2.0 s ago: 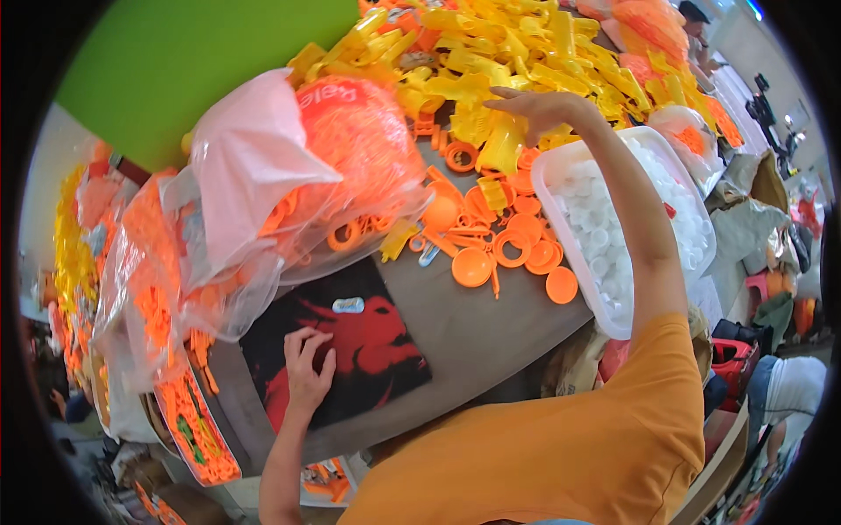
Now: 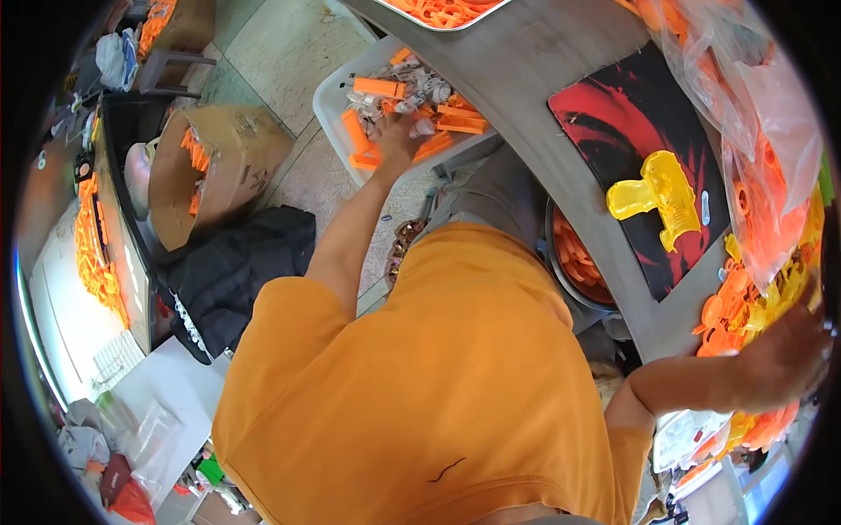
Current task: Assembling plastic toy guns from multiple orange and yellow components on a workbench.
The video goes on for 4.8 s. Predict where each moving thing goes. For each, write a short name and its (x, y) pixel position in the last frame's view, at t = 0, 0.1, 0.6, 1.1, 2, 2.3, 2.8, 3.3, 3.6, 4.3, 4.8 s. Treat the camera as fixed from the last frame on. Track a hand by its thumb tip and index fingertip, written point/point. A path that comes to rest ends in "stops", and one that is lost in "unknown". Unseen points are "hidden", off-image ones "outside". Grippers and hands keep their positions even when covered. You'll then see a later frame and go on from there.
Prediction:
yellow toy gun shell half: (661, 194) (661, 194) (661, 194) (661, 194) (661, 194) (661, 194) (661, 194) (654, 187) (668, 192) (647, 211) (661, 157)
white motor mechanism with tube and wired orange battery box: (418, 126) (390, 108) (430, 57) (616, 96) (746, 196) (773, 291) (753, 386) (731, 390) (685, 290) (679, 318) (656, 238)
left hand: (426, 138)/(412, 120) (406, 117)/(392, 106) (403, 53)/(440, 33) (621, 91)/(630, 79) (709, 155)/(704, 84) unknown

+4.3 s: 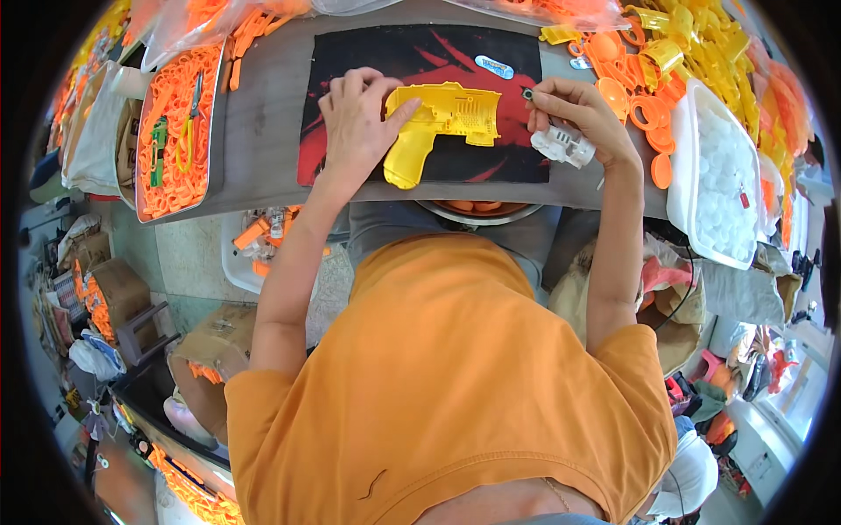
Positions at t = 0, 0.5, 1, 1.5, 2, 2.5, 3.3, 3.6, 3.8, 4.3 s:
yellow toy gun shell half: (438, 117) (397, 73) (399, 68) (409, 66) (390, 66) (411, 70) (390, 57) (399, 68) (390, 65) (387, 63)
white motor mechanism with tube and wired orange battery box: (564, 146) (469, 121) (460, 122) (457, 124) (452, 118) (450, 124) (447, 56) (424, 78) (381, 82) (381, 83)
left hand: (409, 101)/(393, 84) (394, 76)/(383, 58) (387, 76)/(385, 58) (391, 72)/(389, 52) (398, 84)/(389, 70) (410, 85)/(397, 83) (317, 71)/(347, 68) (367, 91)/(357, 75) (370, 91)/(358, 68) (385, 102)/(367, 69)
right hand: (537, 96)/(533, 109) (429, 82)/(437, 86) (431, 87)/(443, 83) (429, 85)/(441, 82) (420, 81)/(441, 72) (556, 102)/(561, 93) (394, 118)/(342, 105) (424, 66)/(410, 45) (418, 71)/(407, 51) (413, 67)/(402, 57)

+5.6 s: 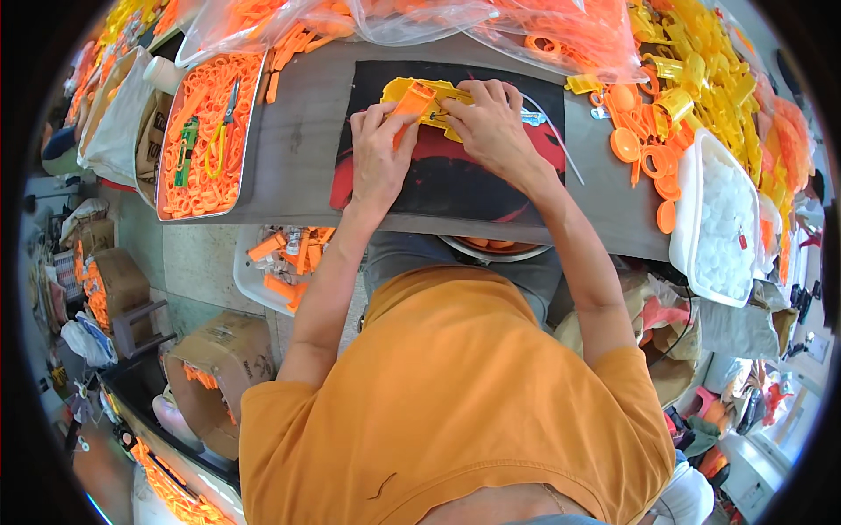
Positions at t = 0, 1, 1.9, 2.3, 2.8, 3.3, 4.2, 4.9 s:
yellow toy gun shell half: (439, 102) (437, 108) (442, 112) (442, 108) (444, 109) (439, 109) (439, 122) (440, 119)
white motor mechanism with tube and wired orange battery box: (415, 104) (475, 106) (480, 105) (480, 102) (480, 105) (469, 115) (423, 98) (418, 92)
orange ring trigger: hidden (554, 133) (451, 147) (427, 139) (423, 142) stops
small blue and white oblong piece: (532, 115) (532, 115) (532, 115) (532, 115) (532, 115) (522, 136) (501, 175) (513, 151)
left hand: (413, 129)/(412, 116) (422, 126)/(417, 92) (422, 119)/(421, 93) (427, 120)/(421, 94) (431, 121)/(417, 95) (425, 128)/(424, 116) (422, 114)/(424, 77) (424, 112)/(421, 78)
right hand: (450, 116)/(442, 101) (554, 127)/(552, 138) (463, 162)/(460, 140) (447, 152)/(441, 133) (457, 164)/(445, 135) (497, 117)/(472, 91) (485, 237)/(473, 199) (471, 139)/(474, 126)

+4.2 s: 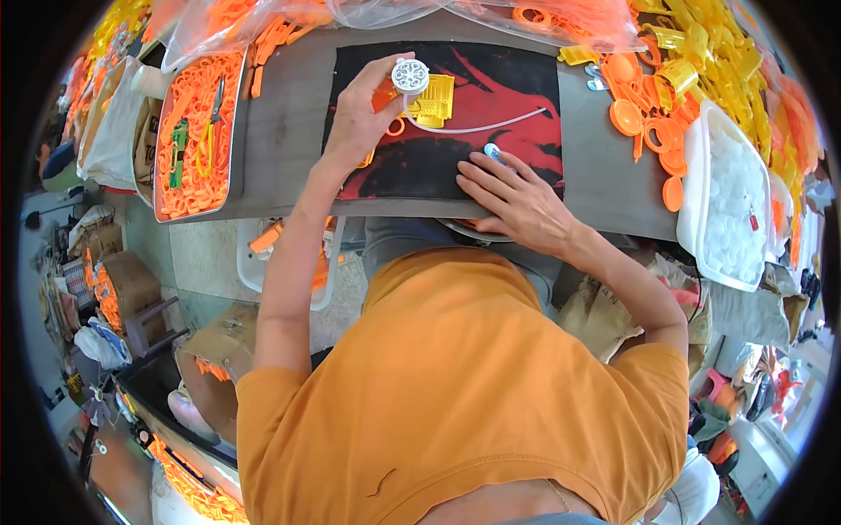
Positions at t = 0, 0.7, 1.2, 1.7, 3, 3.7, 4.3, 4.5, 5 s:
yellow toy gun shell half: (428, 101) (430, 98) (430, 94) (427, 91) (423, 92) (419, 81) (413, 88) (426, 105) (431, 111)
white motor mechanism with tube and wired orange battery box: (410, 77) (406, 72) (406, 70) (402, 71) (398, 67) (421, 59) (425, 67) (433, 86) (429, 91)
orange ring trigger: (396, 126) (396, 126) (396, 126) (396, 126) (374, 126) (374, 116) (392, 122) (397, 124) (400, 127)
small blue and white oblong piece: (494, 154) (505, 127) (514, 105) stops
left hand: (410, 94)/(410, 56) (413, 92)/(407, 57) (408, 88)/(408, 54) (402, 85)/(404, 53) (396, 81)/(401, 48) (399, 69)/(422, 42) (410, 70)/(411, 53) (404, 87)/(416, 65) (422, 104)/(414, 96)
right hand: (482, 219)/(468, 180) (465, 117)/(467, 104) (444, 190)/(431, 185) (440, 118)/(435, 105) (425, 119)/(434, 52) (415, 101)/(428, 34) (408, 100)/(439, 35) (432, 119)/(453, 64) (457, 126)/(442, 85)

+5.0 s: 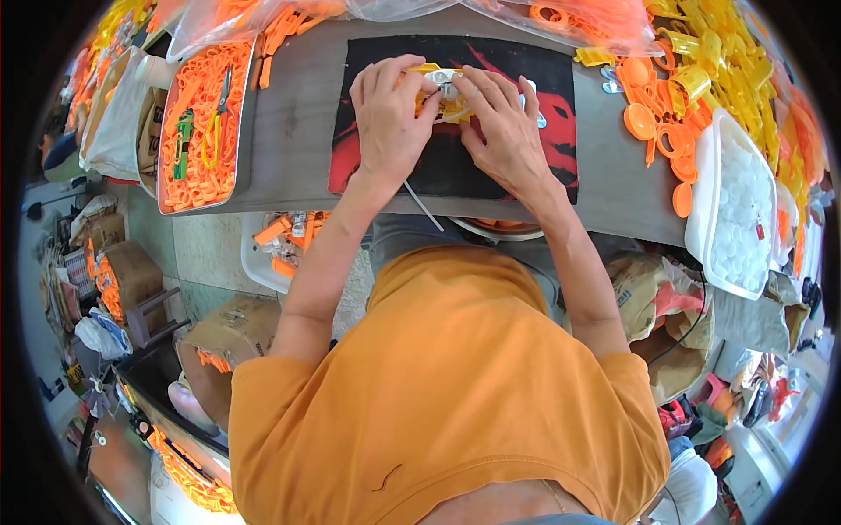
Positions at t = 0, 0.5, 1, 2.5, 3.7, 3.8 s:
yellow toy gun shell half: (445, 105) (433, 100) (448, 108) (405, 69) (372, 75) (356, 100)
white motor mechanism with tube and wired orange battery box: (444, 85) (445, 86) (448, 86) (418, 85) (454, 127) (434, 142)
left hand: (437, 98)/(429, 89) (428, 114)/(429, 98) (445, 99)/(448, 65) (385, 78)/(381, 55) (365, 74)/(317, 41) (397, 117)/(370, 69)
right hand: (472, 121)/(458, 80) (475, 129)/(464, 70) (453, 122)/(464, 63) (400, 98)/(426, 72) (474, 68)/(457, 55) (449, 86)/(432, 68)

